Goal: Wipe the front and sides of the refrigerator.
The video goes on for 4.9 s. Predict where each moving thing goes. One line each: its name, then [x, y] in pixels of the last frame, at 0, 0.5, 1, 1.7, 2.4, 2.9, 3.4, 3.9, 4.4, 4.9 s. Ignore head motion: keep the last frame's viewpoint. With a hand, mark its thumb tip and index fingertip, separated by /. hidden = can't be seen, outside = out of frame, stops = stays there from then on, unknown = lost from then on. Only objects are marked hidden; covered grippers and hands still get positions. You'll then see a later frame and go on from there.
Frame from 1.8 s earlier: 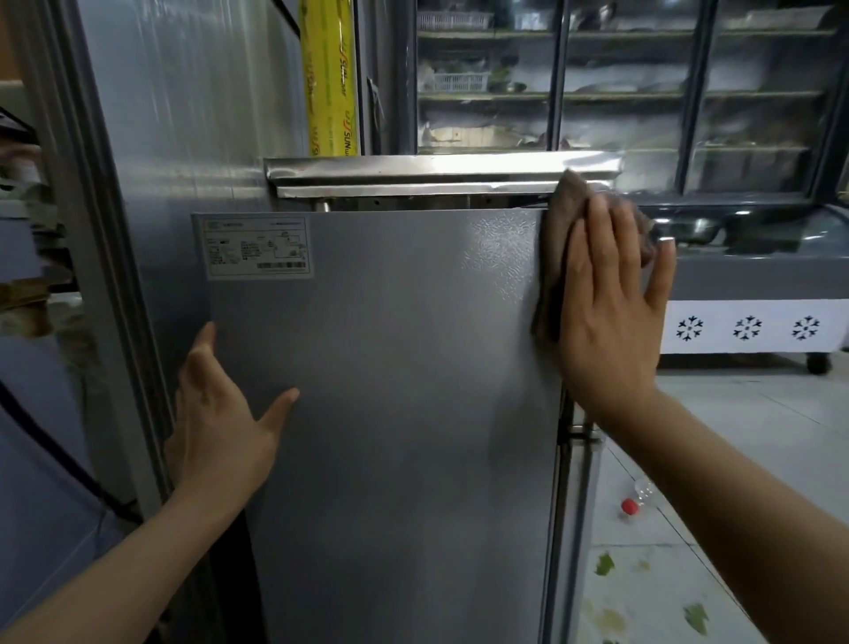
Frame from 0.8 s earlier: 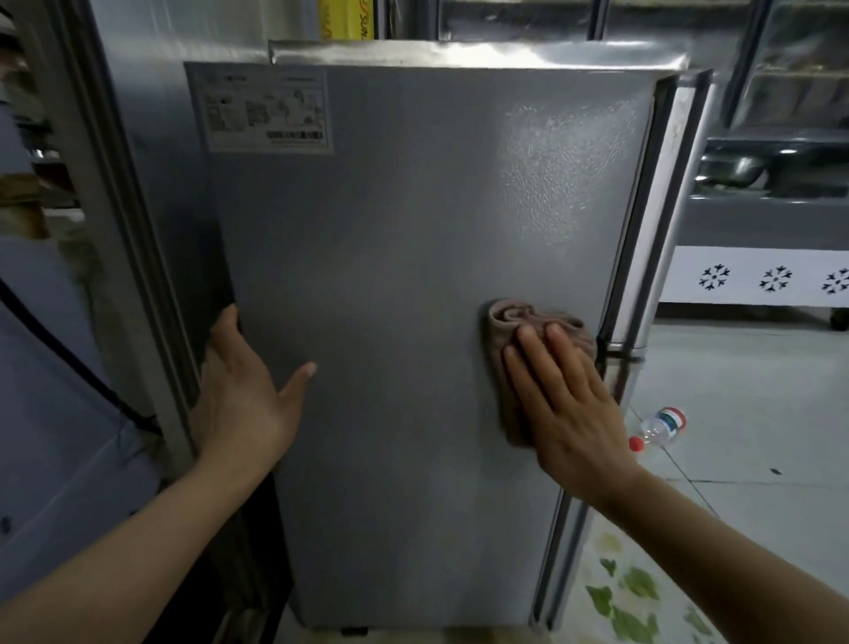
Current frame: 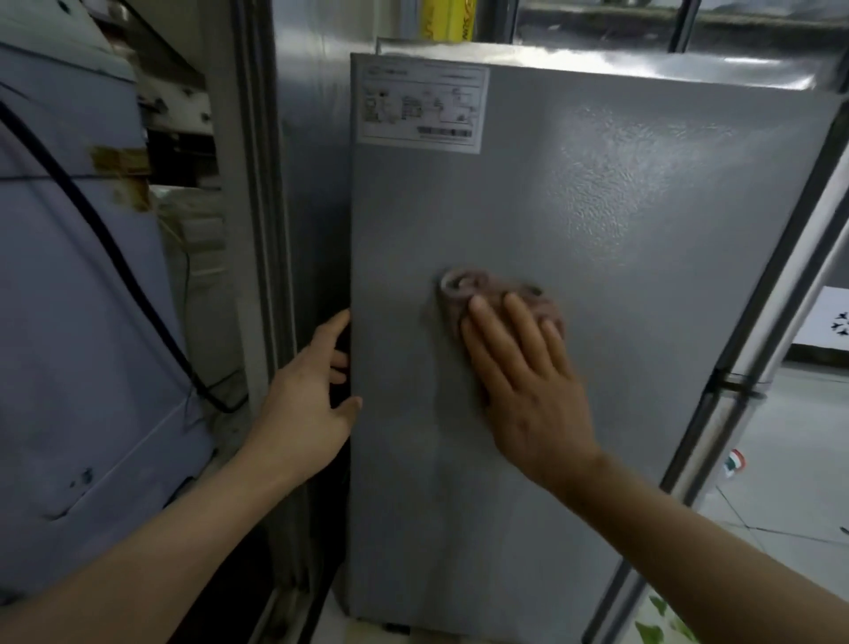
brown cloth rag: [497, 319] [416, 325] [371, 322] [466, 438] [620, 396] [691, 403] [640, 501] [603, 506] [506, 510] [446, 500]
left hand: [371, 391]/[359, 304] [349, 412]/[341, 329] [303, 429]/[284, 351] [382, 408]/[349, 350] [385, 424]/[348, 378] [386, 427]/[352, 389] [385, 453]/[354, 418] [382, 461]/[356, 431] [361, 482]/[351, 430] [354, 505]/[352, 441]
right hand: [486, 375]/[469, 313] [425, 378]/[391, 332] [383, 380]/[348, 339] [479, 485]/[437, 441] [618, 422]/[611, 371] [695, 420]/[688, 395] [638, 535]/[623, 500] [594, 536]/[576, 502] [509, 547]/[484, 524] [460, 522]/[434, 508]

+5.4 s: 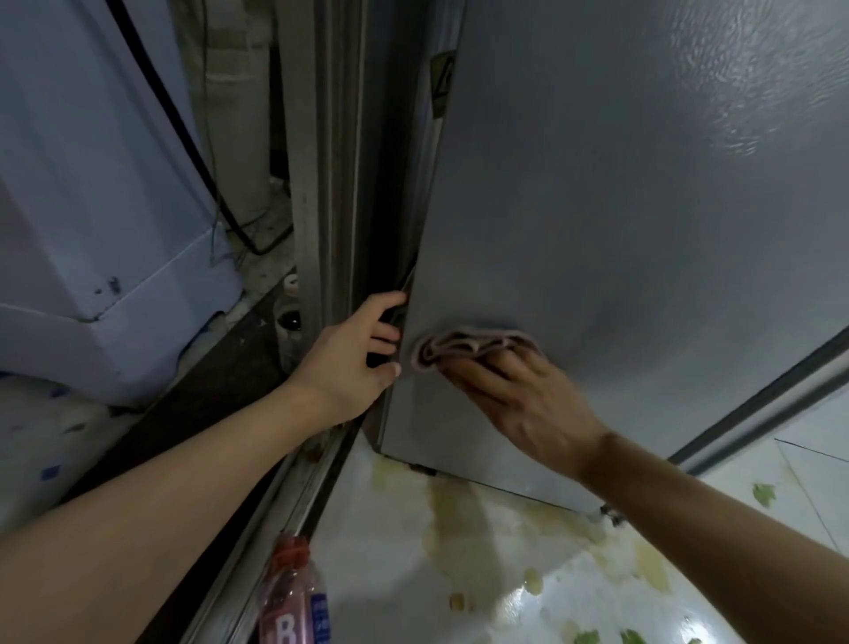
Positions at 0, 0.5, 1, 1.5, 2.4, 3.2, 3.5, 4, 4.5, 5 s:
brown cloth rag: [471, 352] [440, 318] [420, 388] [513, 393] [647, 434] [592, 486] [598, 463] [616, 436] [502, 425] [457, 434]
left hand: [402, 364]/[410, 292] [371, 368]/[371, 303] [353, 383]/[356, 319] [435, 385]/[410, 312] [445, 385]/[401, 313] [428, 417]/[398, 333] [437, 419]/[397, 345] [437, 423]/[401, 351] [423, 426]/[393, 358] [409, 438]/[390, 375]
right hand: [484, 370]/[454, 354] [458, 343]/[423, 324] [439, 426]/[402, 402] [543, 417]/[504, 401] [689, 461]/[636, 446] [628, 521]/[603, 512] [627, 494]/[591, 478] [641, 468]/[603, 447] [525, 458]/[494, 442] [485, 471]/[461, 455]

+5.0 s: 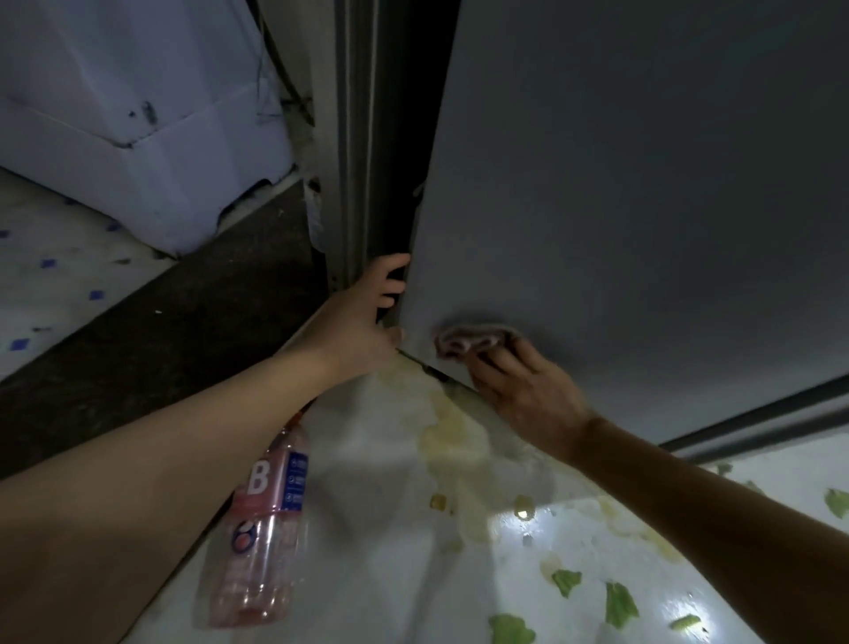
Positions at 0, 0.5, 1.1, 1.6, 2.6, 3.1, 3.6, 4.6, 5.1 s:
brown cloth rag: [475, 341] [413, 317] [390, 322] [447, 366] [502, 400] [627, 457] [642, 458] outside outside
left hand: [416, 326]/[408, 254] [362, 335]/[358, 277] [342, 347]/[343, 304] [384, 351]/[382, 302] [430, 378]/[429, 306] [503, 404]/[585, 376] [628, 425]/[637, 409] [824, 287]/outside unknown
right hand: [498, 386]/[475, 363] [433, 359]/[401, 331] [406, 365]/[377, 339] [478, 401]/[452, 383] [529, 440]/[491, 412] [662, 515]/[628, 489] [691, 515]/[640, 478] outside outside

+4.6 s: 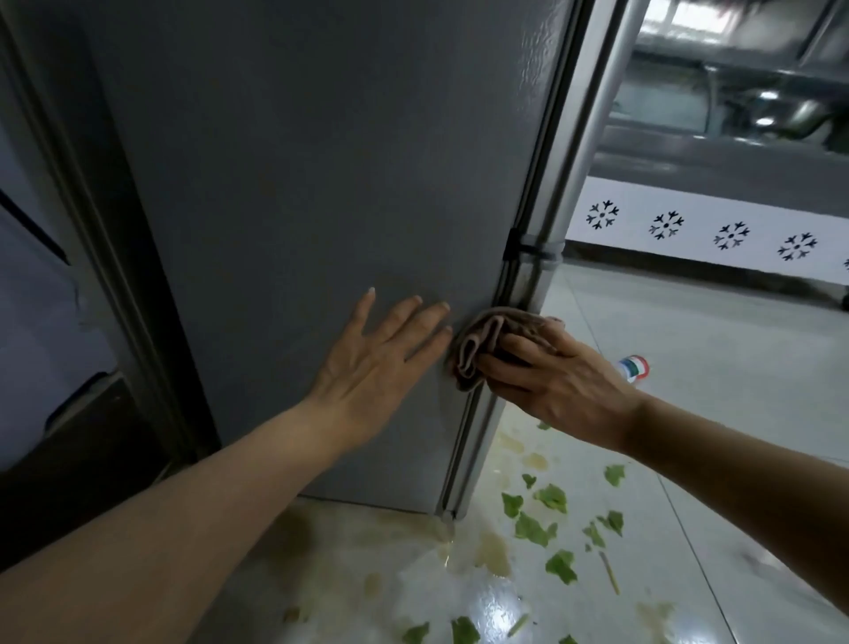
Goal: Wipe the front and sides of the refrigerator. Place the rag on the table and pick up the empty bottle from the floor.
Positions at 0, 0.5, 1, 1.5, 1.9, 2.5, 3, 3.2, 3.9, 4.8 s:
brown cloth rag: [494, 343] [516, 256] [571, 28] outside outside outside outside outside outside outside
left hand: [396, 362]/[451, 305] [424, 205]/[486, 113] outside outside outside outside outside outside outside unknown
right hand: [538, 372]/[490, 364] [576, 301]/[504, 279] [642, 28]/[565, 27] outside outside outside outside outside outside unknown

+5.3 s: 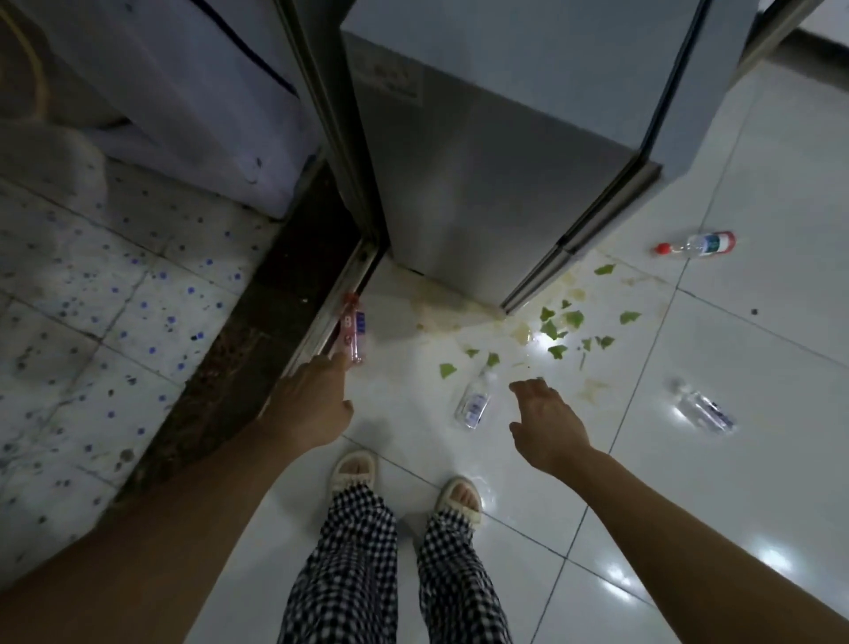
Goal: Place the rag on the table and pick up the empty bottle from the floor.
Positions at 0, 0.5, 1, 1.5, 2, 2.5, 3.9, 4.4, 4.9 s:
pink plastic bottle: [353, 329] [353, 329] [355, 325] [399, 345] [568, 372] [822, 364] [699, 281] [681, 265] [679, 308]
small clear bottle with white cap: [475, 400] [475, 400] [480, 391] [491, 400] [654, 462] outside [785, 248] [749, 252] [747, 256]
left hand: [352, 397]/[348, 362] [356, 369]/[347, 344] [367, 346]/[345, 318] [398, 372]/[389, 336] [556, 406]/[562, 354] [807, 407]/[819, 341] [732, 284]/[701, 279] [714, 270]/[684, 269] [748, 311]/[716, 299]
right hand: [515, 421]/[513, 381] [469, 413]/[484, 390] [461, 400]/[496, 391] [472, 411]/[510, 397] [626, 472]/[686, 469] outside [782, 261]/[801, 237] [748, 260]/[765, 233] [795, 293]/[794, 265]

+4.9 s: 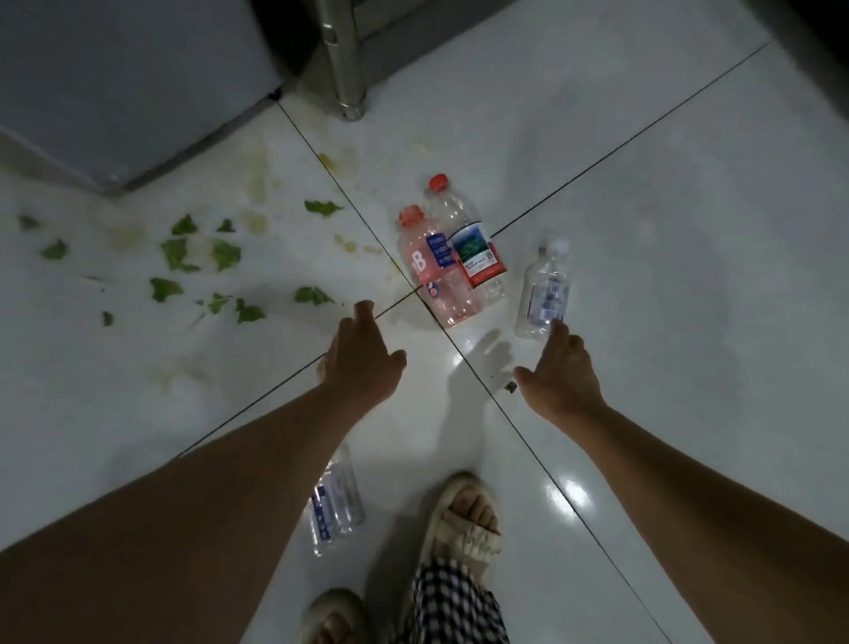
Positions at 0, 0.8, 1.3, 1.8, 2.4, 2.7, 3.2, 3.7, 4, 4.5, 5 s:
pink plastic bottle: [436, 266] [436, 266] [436, 266] [436, 266] [404, 274] [416, 268] [425, 259] [532, 125] hidden hidden hidden
small clear bottle with white cap: [333, 501] [333, 501] [323, 472] [275, 406] [292, 325] [328, 307] [337, 288] [384, 107] hidden hidden hidden
left hand: [402, 350]/[370, 303] [327, 546]/[292, 507] [345, 494]/[303, 483] [299, 437]/[246, 419] [312, 354]/[264, 335] [346, 334]/[302, 312] [351, 319]/[307, 295] [401, 193]/[301, 104] unknown
right hand: [519, 366]/[553, 318] [431, 543]/[428, 487] [427, 510]/[427, 464] [405, 462]/[413, 397] [411, 333]/[434, 276] [417, 310]/[450, 261] [431, 304]/[465, 272] [538, 246]/[624, 165] unknown

